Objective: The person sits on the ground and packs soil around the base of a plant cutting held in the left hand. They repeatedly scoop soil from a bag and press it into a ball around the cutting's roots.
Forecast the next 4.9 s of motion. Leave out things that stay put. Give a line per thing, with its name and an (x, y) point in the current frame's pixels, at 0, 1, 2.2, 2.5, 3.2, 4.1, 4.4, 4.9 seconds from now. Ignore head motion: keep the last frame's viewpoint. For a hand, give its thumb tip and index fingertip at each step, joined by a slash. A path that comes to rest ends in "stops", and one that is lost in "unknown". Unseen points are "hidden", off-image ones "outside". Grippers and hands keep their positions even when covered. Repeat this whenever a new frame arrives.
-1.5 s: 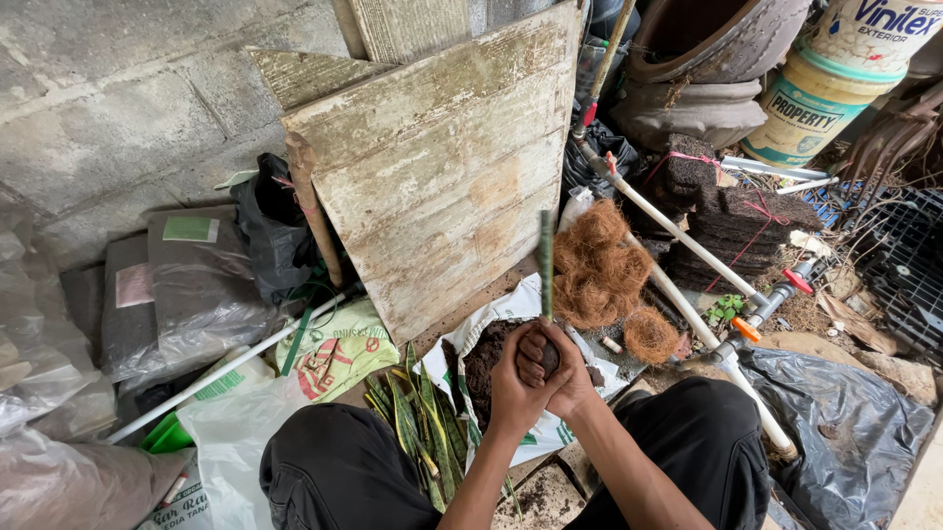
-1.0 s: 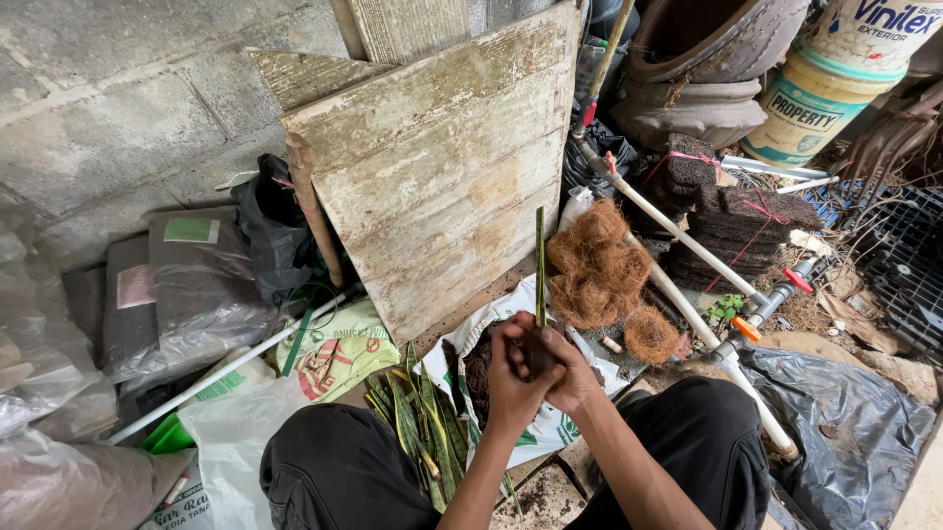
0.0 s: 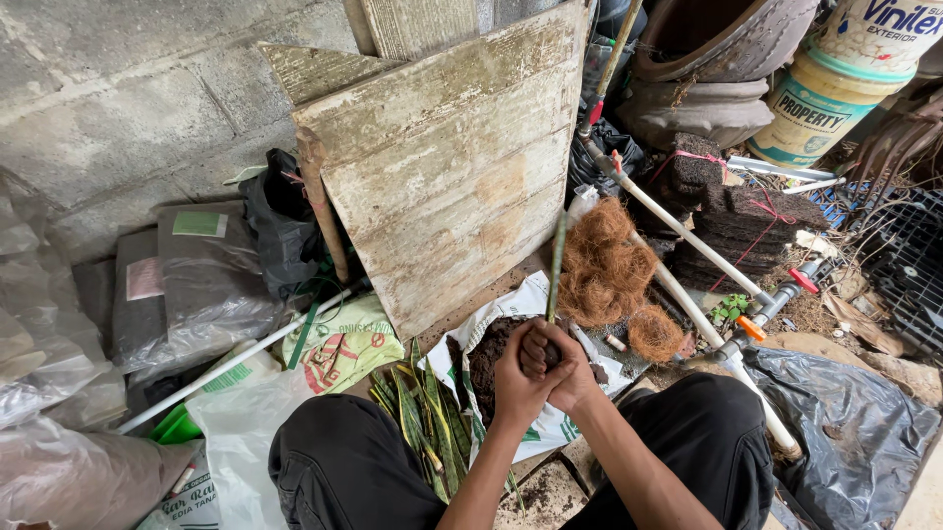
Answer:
green plant cutting with soil ball: (551, 312) (543, 301) (536, 306) (533, 315) (560, 358) (553, 362) (535, 360) (548, 358)
left hand: (578, 369)/(541, 325) (532, 341)/(527, 319) (543, 354)/(538, 329) (524, 342)/(543, 339) (563, 406)/(535, 366) (560, 405)/(546, 384) (545, 397)/(533, 376) (545, 399)/(549, 380)
right hand: (541, 320)/(545, 343) (550, 319)/(523, 309) (537, 326)/(515, 317) (539, 331)/(518, 326) (544, 365)/(546, 382) (546, 380)/(541, 391) (538, 382)/(522, 377) (550, 370)/(548, 391)

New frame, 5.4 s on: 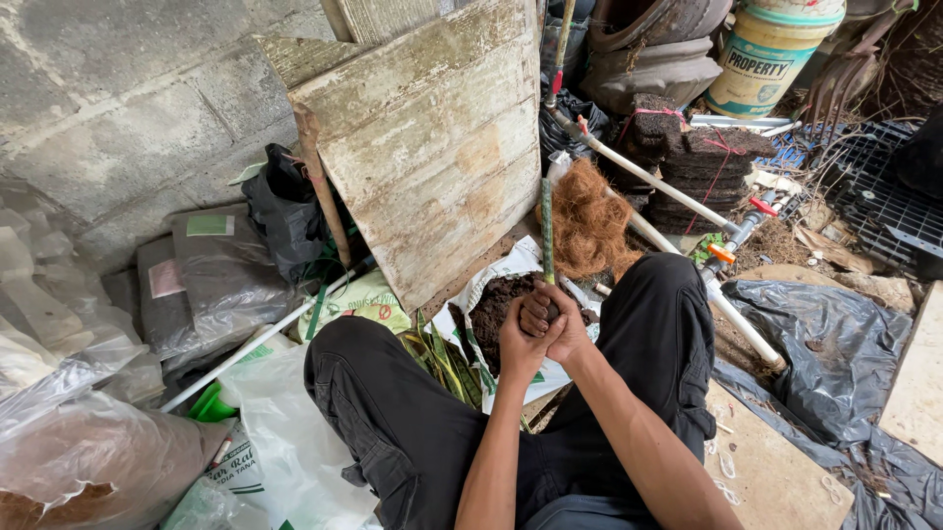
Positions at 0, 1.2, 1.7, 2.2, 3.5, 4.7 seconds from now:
green plant cutting with soil ball: (550, 272) (479, 287) stops
left hand: (565, 320)/(539, 301) (490, 294)/(496, 296) (483, 295)/(483, 298) (481, 296)/(485, 301) (478, 294)/(487, 297) (467, 297)/(476, 293)
right hand: (541, 282)/(549, 302) (500, 278)/(493, 292) (517, 315)/(506, 303) (517, 351)/(524, 313) (517, 297)/(534, 296) (515, 274)/(516, 273)

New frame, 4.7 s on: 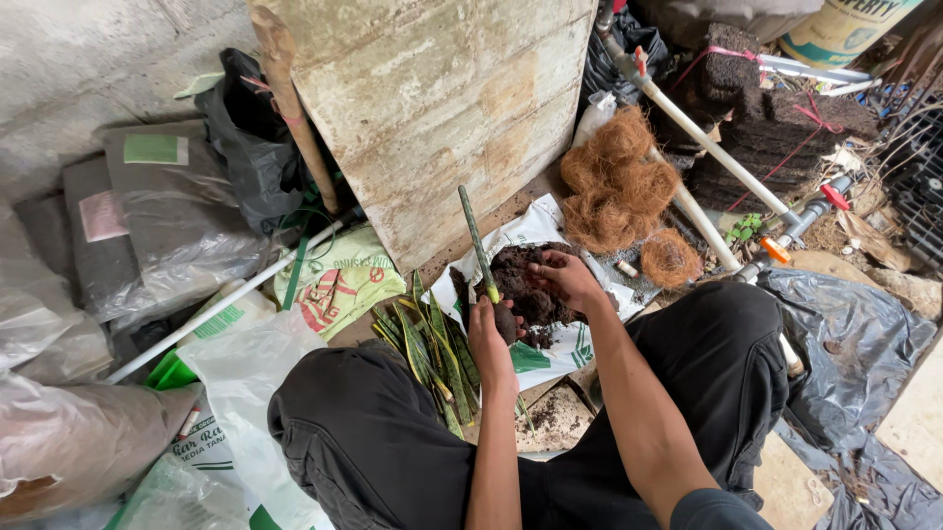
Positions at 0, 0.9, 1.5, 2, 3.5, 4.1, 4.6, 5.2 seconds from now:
green plant cutting with soil ball: (491, 287) (495, 288) (506, 286) (505, 285) (519, 270) (519, 270) (565, 282) (567, 281)
left hand: (485, 302)/(494, 293) (509, 311)/(507, 294) (521, 309)/(513, 292) (524, 311)/(509, 286) (530, 312)/(515, 290) (529, 312)/(511, 289) (555, 320)/(528, 293) (534, 308)/(510, 284)
right hand: (537, 262)/(537, 259) (568, 273)/(555, 258) (564, 275)/(546, 269) (550, 283)/(536, 264) (554, 272)/(542, 264) (557, 272)/(545, 260) (587, 260)/(541, 264) (544, 277)/(535, 278)

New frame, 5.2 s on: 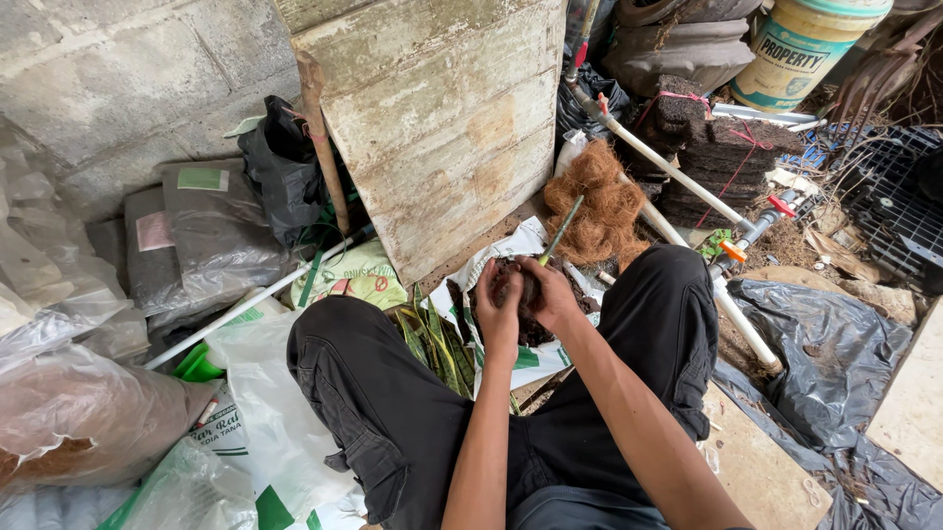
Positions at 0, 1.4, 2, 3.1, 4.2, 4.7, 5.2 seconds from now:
left hand: (514, 277)/(496, 263) (478, 287)/(516, 280) (539, 274)/(519, 267) (540, 277)/(534, 274) (534, 275)/(535, 273) (513, 271)/(523, 264) (549, 280)/(535, 272)
right hand: (525, 259)/(518, 262) (512, 264)/(510, 280) (536, 249)/(526, 259) (531, 257)/(533, 274) (532, 256)/(533, 270) (534, 255)/(515, 252) (528, 254)/(530, 269)

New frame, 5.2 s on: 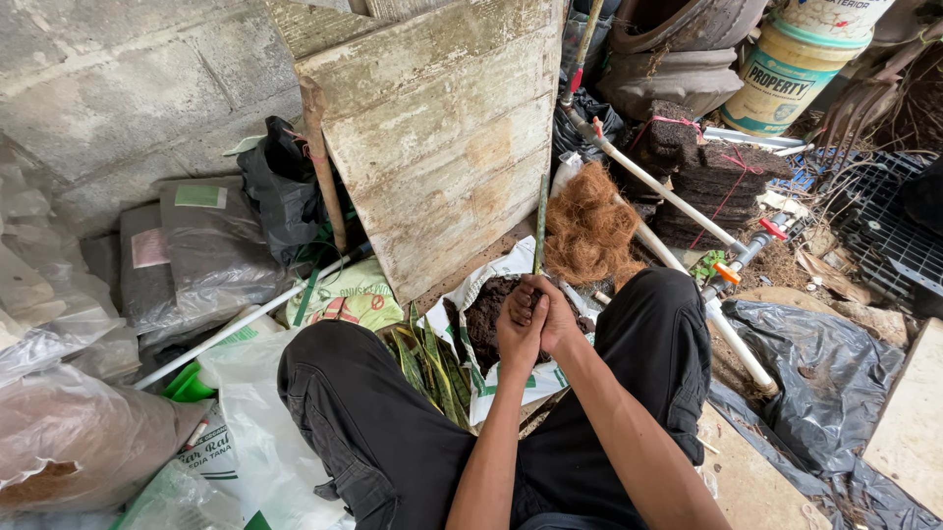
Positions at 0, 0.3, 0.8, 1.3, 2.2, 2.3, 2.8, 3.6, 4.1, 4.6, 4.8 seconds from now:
left hand: (546, 299)/(532, 291) (524, 292)/(518, 281) (541, 297)/(533, 286) (549, 303)/(535, 287) (553, 302)/(533, 287) (552, 302)/(535, 287) (557, 308)/(529, 285) (561, 314)/(536, 290) (541, 307)/(523, 280) (535, 301)/(534, 290) (518, 306)/(527, 281)
right hand: (526, 273)/(528, 288) (529, 275)/(511, 271) (534, 271)/(526, 281) (542, 268)/(533, 289) (533, 274)/(531, 285) (532, 273)/(530, 284) (534, 270)/(529, 288) (533, 278)/(535, 295) (535, 273)/(513, 269) (532, 278)/(517, 288) (530, 278)/(505, 274)

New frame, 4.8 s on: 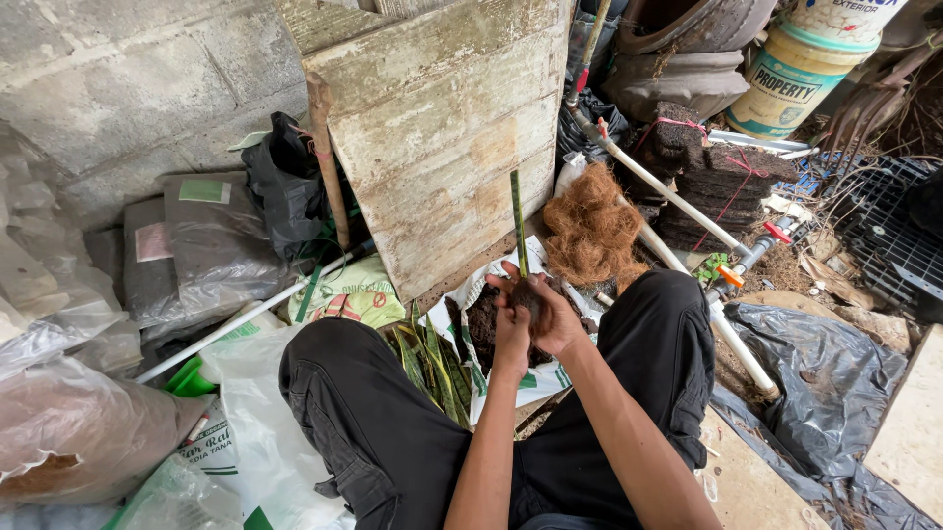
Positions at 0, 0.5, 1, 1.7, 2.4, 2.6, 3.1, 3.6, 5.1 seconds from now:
green plant cutting with soil ball: (523, 269) (527, 270) (531, 270) (539, 270) (539, 266) (532, 264) (542, 267) (533, 268) (534, 267)
left hand: (520, 304)/(528, 279) (555, 308)/(532, 289) (560, 314)/(530, 283) (561, 314)/(534, 285) (559, 316)/(531, 282) (528, 304)/(525, 282) (558, 311)/(536, 287) stops
right hand: (532, 276)/(507, 272) (524, 276)/(528, 292) (531, 277)/(529, 293) (533, 276)/(534, 294) (530, 272)/(533, 290) (531, 270)/(526, 282) (529, 271)/(534, 290) stops

